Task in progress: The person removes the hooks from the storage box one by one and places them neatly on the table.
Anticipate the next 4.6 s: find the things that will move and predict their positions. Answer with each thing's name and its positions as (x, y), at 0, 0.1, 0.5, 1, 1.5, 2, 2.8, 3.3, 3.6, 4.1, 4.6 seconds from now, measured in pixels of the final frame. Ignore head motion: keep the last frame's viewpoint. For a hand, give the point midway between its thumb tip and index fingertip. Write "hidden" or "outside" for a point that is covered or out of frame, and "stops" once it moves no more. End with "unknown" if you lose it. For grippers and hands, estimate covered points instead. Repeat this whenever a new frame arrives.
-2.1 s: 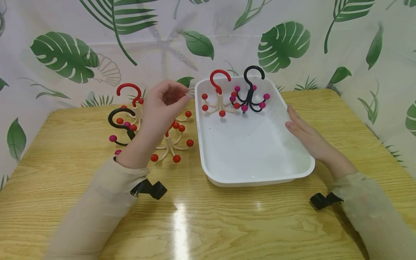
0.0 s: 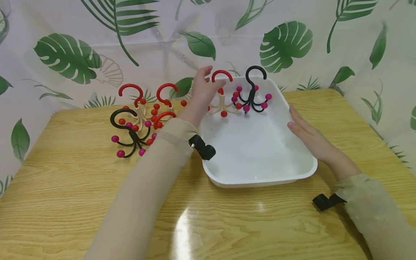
beige multi-arm hook with red top and red balls: (222, 97) (222, 97) (222, 97) (223, 98) (233, 88) (233, 96) (186, 138) (154, 154) (139, 157) (124, 158) (128, 160)
left hand: (224, 78) (225, 80) (226, 84) (230, 84) (238, 73) (237, 76) (189, 109) (157, 129) (140, 134) (125, 136) (131, 140)

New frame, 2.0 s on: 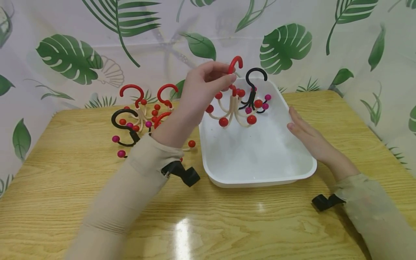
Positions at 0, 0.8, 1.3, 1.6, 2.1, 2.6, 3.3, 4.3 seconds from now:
beige multi-arm hook with red top and red balls: (233, 97) (187, 138) (155, 154) (140, 156) (125, 158) (129, 160) (132, 159) (132, 160)
left hand: (237, 78) (190, 110) (158, 129) (141, 134) (127, 136) (132, 140) (131, 142) (172, 115)

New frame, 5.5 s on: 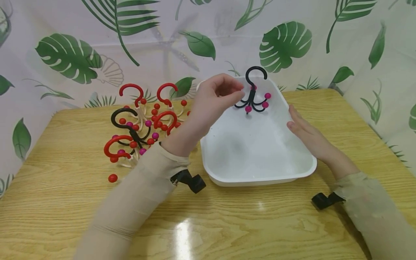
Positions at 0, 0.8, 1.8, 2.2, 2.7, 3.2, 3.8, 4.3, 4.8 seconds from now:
black multi-arm hook with magenta balls: (252, 92) (252, 92) (252, 92) (253, 95) (256, 97) (266, 90) (241, 100) (196, 129) (169, 147)
left hand: (246, 93) (251, 77) (254, 79) (258, 86) (262, 90) (270, 80) (249, 85) (203, 116) (177, 135)

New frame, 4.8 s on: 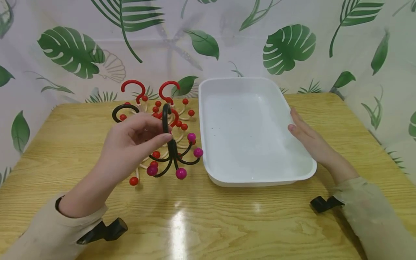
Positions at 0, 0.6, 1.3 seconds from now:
black multi-arm hook with magenta balls: (172, 145) (173, 156) (178, 158)
left hand: (179, 134) (181, 144) (186, 150)

